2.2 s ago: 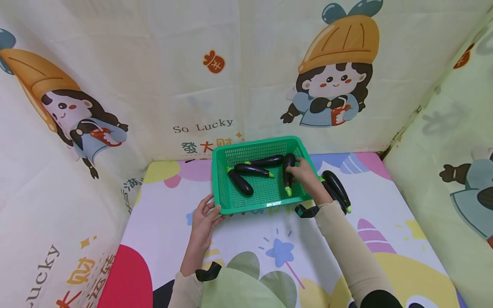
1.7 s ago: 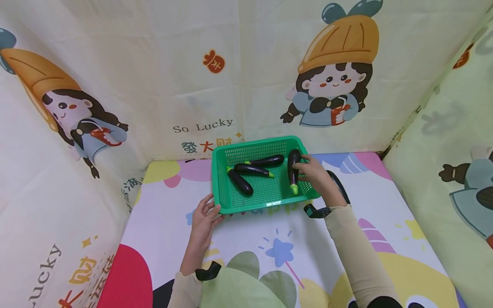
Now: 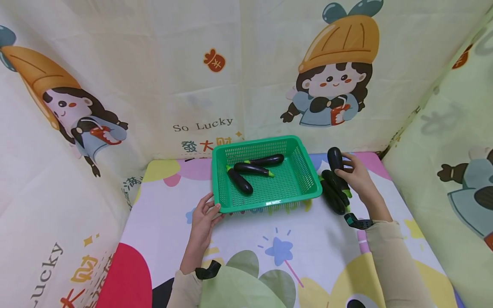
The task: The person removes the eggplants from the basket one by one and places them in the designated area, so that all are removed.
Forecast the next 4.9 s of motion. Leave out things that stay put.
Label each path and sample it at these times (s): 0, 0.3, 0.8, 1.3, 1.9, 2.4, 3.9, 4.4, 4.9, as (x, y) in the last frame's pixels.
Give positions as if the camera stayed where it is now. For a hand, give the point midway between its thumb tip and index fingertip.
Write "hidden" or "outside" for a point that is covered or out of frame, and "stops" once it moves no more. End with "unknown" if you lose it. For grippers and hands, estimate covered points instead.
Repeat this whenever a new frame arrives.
dark purple eggplant: (337, 169) (343, 172) (347, 177) (348, 180) (346, 179) stops
right hand: (340, 161) (345, 165) (351, 171) (352, 175) (350, 176) stops

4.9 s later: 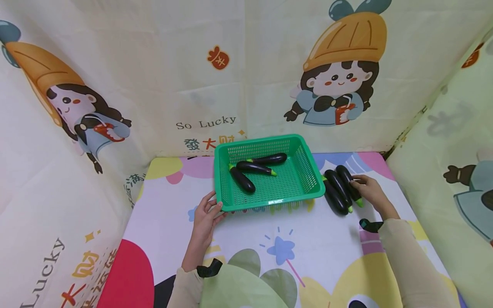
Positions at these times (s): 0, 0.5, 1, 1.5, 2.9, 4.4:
right hand: (354, 180) (355, 178) (352, 171) (340, 163) (288, 151) (268, 159)

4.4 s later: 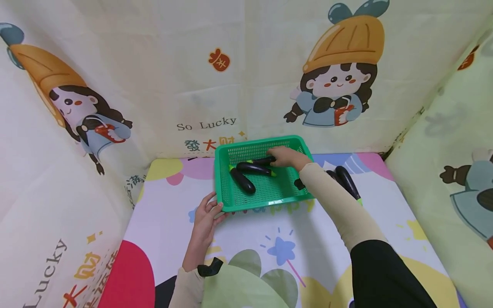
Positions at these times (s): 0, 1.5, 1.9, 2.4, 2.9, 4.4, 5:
dark purple eggplant: (267, 161) (267, 163) (269, 163) (269, 160) (266, 158) (276, 162) (302, 160)
right hand: (268, 160) (269, 166) (271, 165) (272, 163) (267, 160) (276, 161) (305, 160)

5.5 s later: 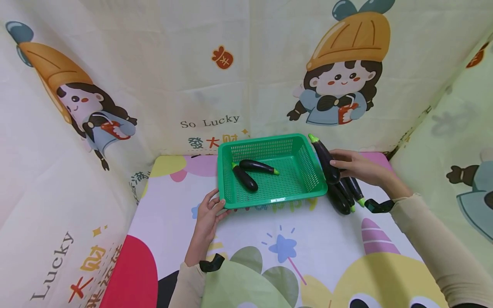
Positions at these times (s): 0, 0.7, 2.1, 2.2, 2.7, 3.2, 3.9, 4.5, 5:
dark purple eggplant: (326, 160) (352, 167) (360, 175) (360, 175) (360, 177) stops
right hand: (330, 159) (359, 168) (366, 173) (366, 173) (366, 176) (365, 177) (366, 177) (369, 171) (357, 162)

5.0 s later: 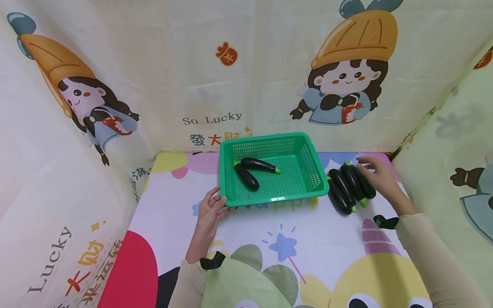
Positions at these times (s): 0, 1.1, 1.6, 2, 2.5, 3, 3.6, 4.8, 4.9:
right hand: (360, 162) (317, 161) (294, 161) (281, 162) (263, 166) (249, 168) (244, 173) (248, 176) (248, 177)

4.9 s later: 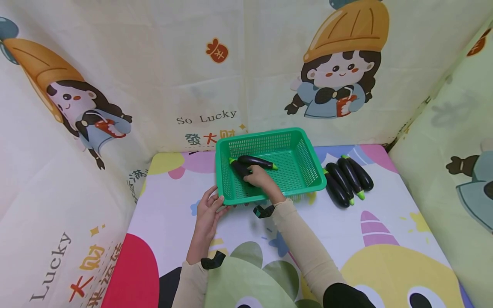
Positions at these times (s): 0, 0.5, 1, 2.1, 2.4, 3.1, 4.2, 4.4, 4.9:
dark purple eggplant: (242, 172) (243, 172) (249, 169) (273, 156) (290, 156) (337, 170) (367, 195) (368, 196) (369, 204)
right hand: (245, 174) (248, 171) (253, 170) (278, 161) (293, 163) (341, 177) (374, 201) (376, 204) (378, 212)

